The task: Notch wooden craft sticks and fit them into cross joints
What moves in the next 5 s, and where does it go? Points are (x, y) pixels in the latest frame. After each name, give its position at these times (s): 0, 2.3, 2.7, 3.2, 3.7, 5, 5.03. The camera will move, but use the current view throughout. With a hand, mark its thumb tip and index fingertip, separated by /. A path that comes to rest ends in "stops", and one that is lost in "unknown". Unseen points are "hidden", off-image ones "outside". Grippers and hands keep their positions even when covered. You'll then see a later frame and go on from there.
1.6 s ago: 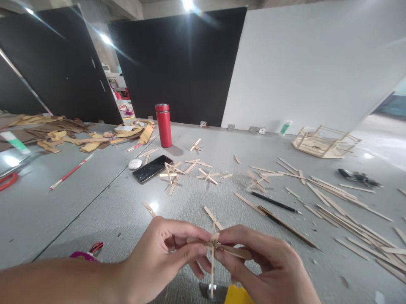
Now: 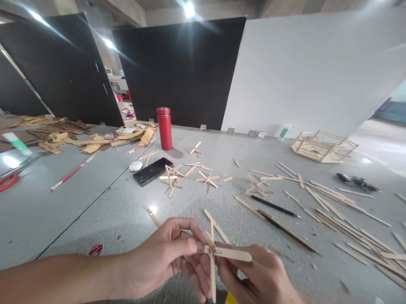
wooden craft stick with center slot: (225, 253) (212, 286) (216, 289) (217, 250) (207, 247) (209, 265) (208, 267)
notched wooden craft stick: (213, 272) (209, 277) (197, 287) (211, 271) (222, 259) (205, 270) (204, 276)
notched wooden craft stick: (211, 236) (242, 292) (232, 271) (226, 291) (244, 208) (230, 259) (230, 263)
left hand: (209, 248)/(206, 251) (216, 252)/(213, 267) (209, 234)/(208, 234) (211, 284)/outside (200, 259)/(202, 279) (209, 221)/(209, 236) (211, 224)/(209, 240)
right hand: (218, 256)/(217, 282) outside/(226, 297) (222, 287)/(217, 276) outside (242, 225)/(243, 230) (230, 267)/(237, 284) (231, 270)/(239, 287)

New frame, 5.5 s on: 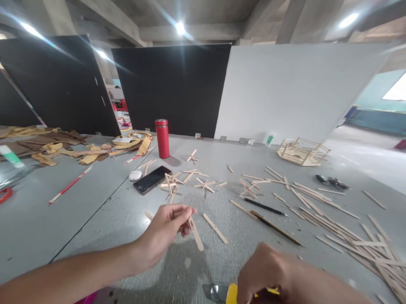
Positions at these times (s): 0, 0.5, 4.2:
wooden craft stick with center slot: (195, 232) (195, 253) (220, 263)
notched wooden craft stick: (219, 257) (230, 242) hidden
notched wooden craft stick: (243, 253) (260, 249) hidden
left hand: (200, 211)/(199, 220) (203, 213)/(199, 231) (245, 283)/(229, 266)
right hand: (243, 300)/outside (242, 248)/(259, 280) unknown

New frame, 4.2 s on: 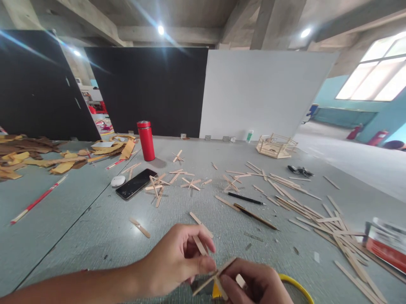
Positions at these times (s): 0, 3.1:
wooden craft stick with center slot: (204, 256) (214, 248)
left hand: (226, 270)/(214, 258) (220, 254)/(214, 268)

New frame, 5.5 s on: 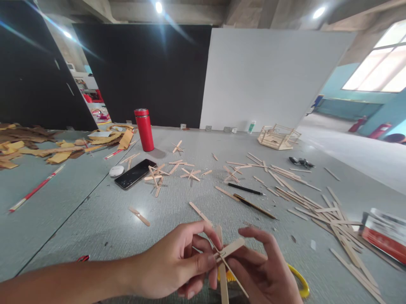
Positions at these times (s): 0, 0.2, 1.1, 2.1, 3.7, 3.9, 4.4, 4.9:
notched wooden craft stick: (231, 270) (231, 272) (231, 278) (230, 275) (219, 256) (212, 245) (218, 258) (214, 244)
notched wooden craft stick: (223, 272) (224, 269) (239, 241) (235, 235) hidden hidden (218, 246) (227, 242)
left hand: (226, 253)/(219, 252) (229, 255)/(221, 254) (228, 256)/(220, 255) (225, 249)/(216, 246) (218, 258)/(215, 242) (218, 257)/(212, 233) (219, 256)/(213, 231) (219, 251)/(217, 231)
right hand: (230, 252)/(237, 232) (227, 255)/(228, 240) (245, 239)/(239, 241) (246, 242)/(242, 235) unknown

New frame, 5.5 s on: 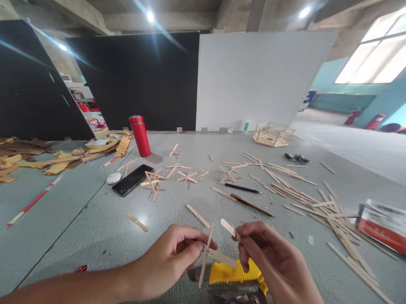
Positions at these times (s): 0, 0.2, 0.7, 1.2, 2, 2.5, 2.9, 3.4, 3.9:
wooden craft stick with center slot: (217, 256) (222, 275) (223, 292) (218, 295) (222, 289) (220, 267) (215, 273) (207, 271) (208, 270)
notched wooden craft stick: (206, 255) (208, 270) (215, 280) (215, 282) (207, 276) (211, 255) (207, 261) (208, 261) (211, 259)
notched wooden craft stick: (231, 230) (227, 232) (227, 250) (222, 260) (225, 248) (230, 239) (222, 244) stops
left hand: (210, 243)/(214, 248) (212, 254)/(221, 263) (217, 269)/(231, 293) (222, 266)/(220, 276) (214, 246)/(212, 262) (223, 285)/(217, 247) outside/(221, 263) outside/(221, 270) (227, 303)/(223, 266)
right hand: (244, 233)/(238, 235) (238, 231)/(230, 237) (232, 241)/(226, 255) (225, 251)/(220, 260) (228, 249)/(222, 258) (233, 238)/(232, 255) (227, 246)/(226, 257) stops

